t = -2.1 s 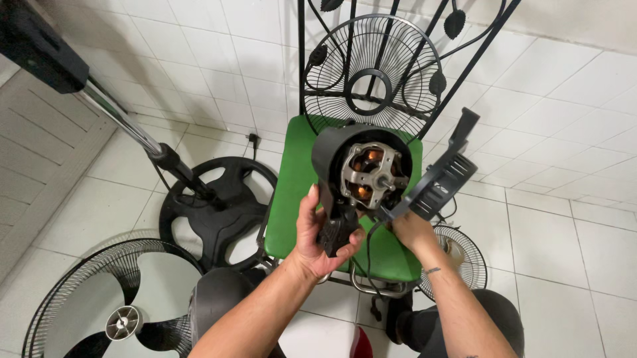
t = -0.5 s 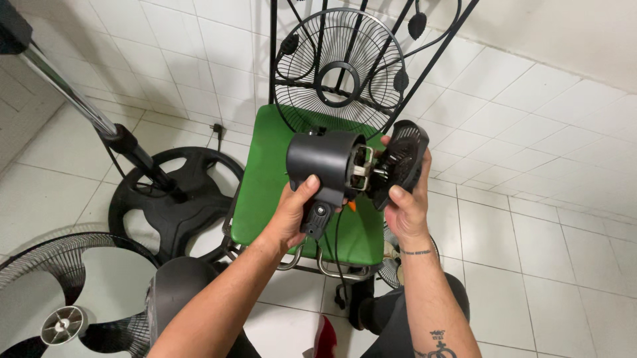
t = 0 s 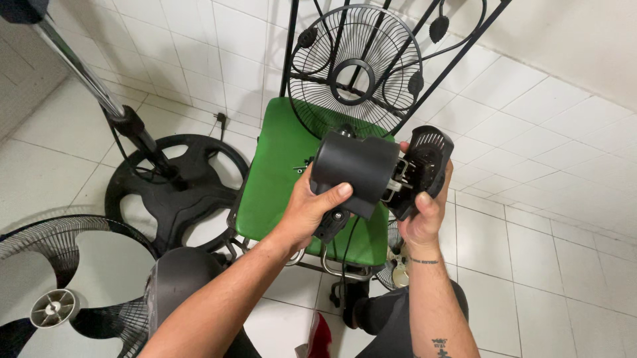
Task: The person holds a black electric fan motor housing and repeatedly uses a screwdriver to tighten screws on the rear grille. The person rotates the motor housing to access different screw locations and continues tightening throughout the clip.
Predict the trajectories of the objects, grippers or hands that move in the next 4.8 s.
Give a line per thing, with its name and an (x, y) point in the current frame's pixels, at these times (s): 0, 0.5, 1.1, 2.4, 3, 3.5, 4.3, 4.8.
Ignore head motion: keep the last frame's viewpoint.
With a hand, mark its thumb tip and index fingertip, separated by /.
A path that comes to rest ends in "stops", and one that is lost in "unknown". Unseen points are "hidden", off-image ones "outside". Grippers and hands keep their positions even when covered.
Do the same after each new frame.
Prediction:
black fan motor housing: (354, 173) (346, 167) (354, 170) (351, 166) (353, 170) (340, 167) (340, 168) (360, 176)
black vented motor cover: (423, 171) (427, 176) (421, 179) (422, 176) (404, 178) (386, 180) (391, 173) (405, 175)
left hand: (348, 187)/(341, 162) (337, 178)/(348, 176) (347, 189)/(339, 162) (343, 177)/(344, 166) (353, 183)/(333, 159) (323, 175)/(348, 178) (332, 186)/(343, 172) (359, 197)/(342, 158)
right hand: (421, 193)/(431, 143) (419, 204)/(443, 149) (402, 215)/(430, 155) (434, 192)/(408, 163) (380, 200)/(408, 152) (352, 208)/(413, 154) (377, 182)/(406, 162) (411, 199)/(403, 163)

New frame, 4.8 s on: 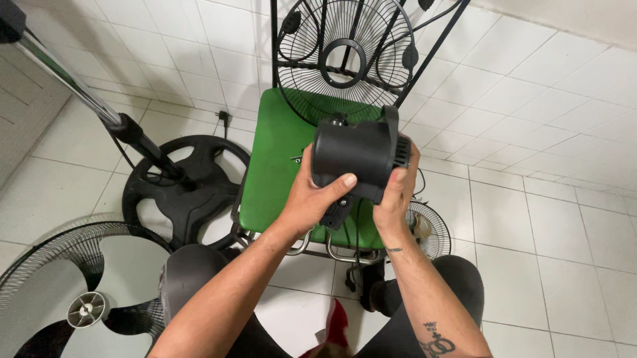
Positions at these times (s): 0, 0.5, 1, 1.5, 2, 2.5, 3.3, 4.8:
black fan motor housing: (350, 157) (358, 161) (363, 171) (362, 172) (361, 173) (348, 162) (338, 159) (326, 140)
black vented motor cover: (397, 151) (406, 153) (400, 149) (406, 151) (403, 154) (386, 149) (367, 141) (307, 116)
left hand: (351, 178)/(332, 140) (363, 190)/(329, 137) (374, 204)/(324, 126) (376, 202)/(322, 130) (375, 205)/(326, 133) (360, 177)/(314, 126) (324, 153)/(322, 152) (303, 144)/(339, 145)
right hand: (404, 176)/(396, 138) (415, 172)/(396, 142) (420, 160)/(381, 140) (421, 165)/(383, 146) (423, 165)/(384, 144) (405, 155)/(373, 142) (381, 153)/(384, 124) (342, 224)/(359, 167)

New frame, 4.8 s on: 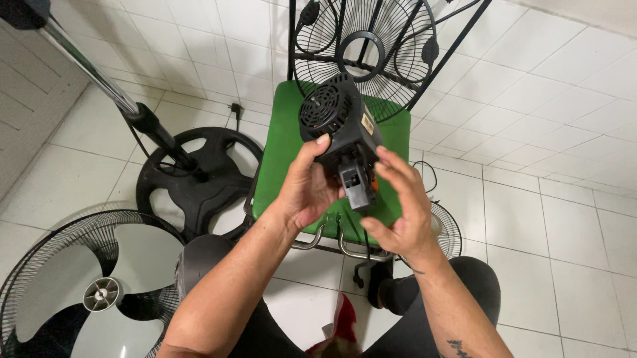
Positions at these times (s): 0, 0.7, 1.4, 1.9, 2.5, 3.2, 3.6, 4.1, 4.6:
black fan motor housing: (345, 134) (370, 169) (399, 175) (389, 178) (385, 190) (378, 174) (381, 171) (360, 171) (356, 173)
black vented motor cover: (326, 109) (374, 161) (431, 198) (399, 192) (390, 192) (388, 148) (399, 149) (365, 154) (362, 158)
left hand: (322, 138)/(357, 140) (365, 200)/(350, 135) (412, 234)/(363, 139) (367, 186)/(360, 140) (360, 172)/(360, 153) (360, 150)/(360, 157) (346, 139)/(346, 144) (350, 151)/(340, 131) (327, 141)/(331, 130)
right hand: (360, 220)/(379, 163) (398, 191)/(394, 148) (475, 176)/(415, 146) (446, 173)/(410, 153) (433, 171)/(401, 159) (420, 148)/(384, 151) (424, 147)/(398, 146) (395, 153)/(374, 154) (386, 150)/(386, 144)

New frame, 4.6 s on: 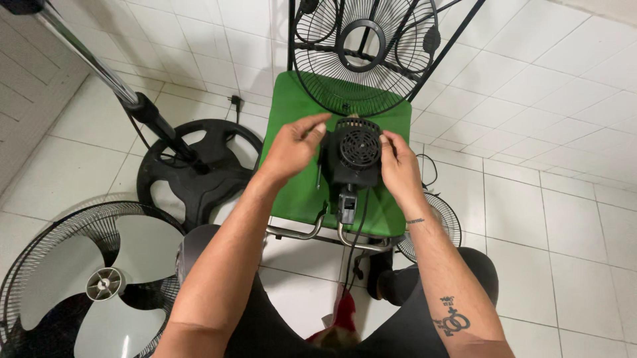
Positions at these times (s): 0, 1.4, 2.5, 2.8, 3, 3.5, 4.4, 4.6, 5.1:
black fan motor housing: (352, 161) (351, 160) (346, 151) (339, 141) (337, 130) (339, 124) (340, 131) (340, 132) (347, 152)
black vented motor cover: (358, 146) (356, 151) (348, 140) (340, 122) (337, 109) (336, 103) (341, 111) (342, 113) (350, 141)
left hand: (323, 129)/(328, 118) (358, 185)/(353, 126) (346, 167)/(343, 120) (342, 143)/(335, 108) (339, 121)/(330, 99) (337, 105)/(331, 97) (341, 121)/(333, 98) (352, 133)/(339, 95) (357, 167)/(352, 115)
right hand: (382, 138)/(382, 133) (364, 161)/(364, 127) (360, 187)/(377, 143) (348, 185)/(367, 141) (355, 161)/(363, 136) (358, 146)/(365, 144) (356, 164)/(366, 161) (354, 171)/(365, 169) (364, 160)/(367, 169)

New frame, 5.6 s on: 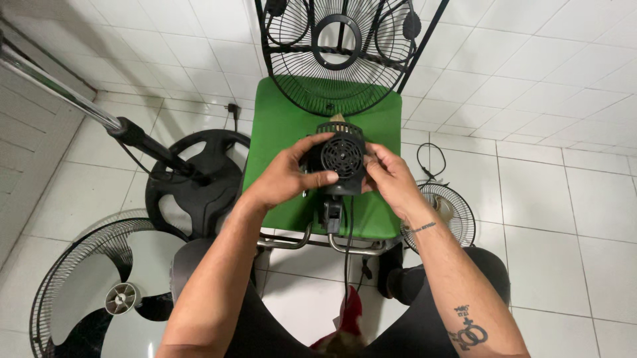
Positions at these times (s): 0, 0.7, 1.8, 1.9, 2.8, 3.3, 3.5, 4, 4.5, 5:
black fan motor housing: (338, 167) (341, 166) (340, 164) (342, 162) (346, 166) (354, 161) (358, 160) (375, 144) (384, 155) (380, 154)
black vented motor cover: (341, 157) (342, 154) (342, 155) (344, 153) (349, 153) (366, 141) (386, 140) (402, 102) (391, 109) (382, 109)
left hand: (335, 180)/(332, 137) (319, 162)/(324, 137) (352, 188)/(330, 126) (345, 183)/(332, 127) (345, 191)/(317, 124) (334, 196)/(333, 126) (348, 195)/(338, 117) (385, 197)/(316, 101) (391, 212)/(334, 124) (389, 209)/(327, 123)
right hand: (365, 158)/(355, 147) (367, 153)/(365, 132) (369, 157)/(359, 142) (367, 156)/(360, 141) (364, 159)/(361, 135) (388, 142)/(375, 127) (405, 137)/(389, 127) (415, 127)/(385, 114) (407, 141)/(380, 129) (401, 142)/(379, 130)

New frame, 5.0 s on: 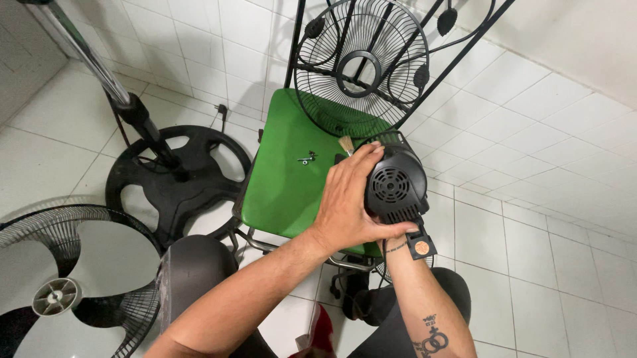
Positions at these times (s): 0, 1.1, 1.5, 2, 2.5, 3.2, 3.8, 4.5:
black fan motor housing: (395, 183) (368, 168) (376, 176) (377, 179) (382, 186) (389, 182) (393, 186) (395, 176)
black vented motor cover: (392, 145) (400, 174) (390, 180) (379, 177) (386, 185) (361, 165) stops
left hand: (412, 232)/(376, 148) (391, 203)/(346, 139) (383, 201)/(350, 138) (369, 185)/(355, 141) (381, 198)/(356, 142) (341, 155)/(348, 147) (379, 176)/(350, 140) (391, 185)/(339, 133)
right hand: (404, 177)/(385, 163) (422, 181)/(419, 164) (404, 192)/(428, 167) (421, 195)/(394, 156) (402, 196)/(396, 158) (411, 173)/(386, 170) (415, 175)/(391, 168) (429, 164)/(405, 159)

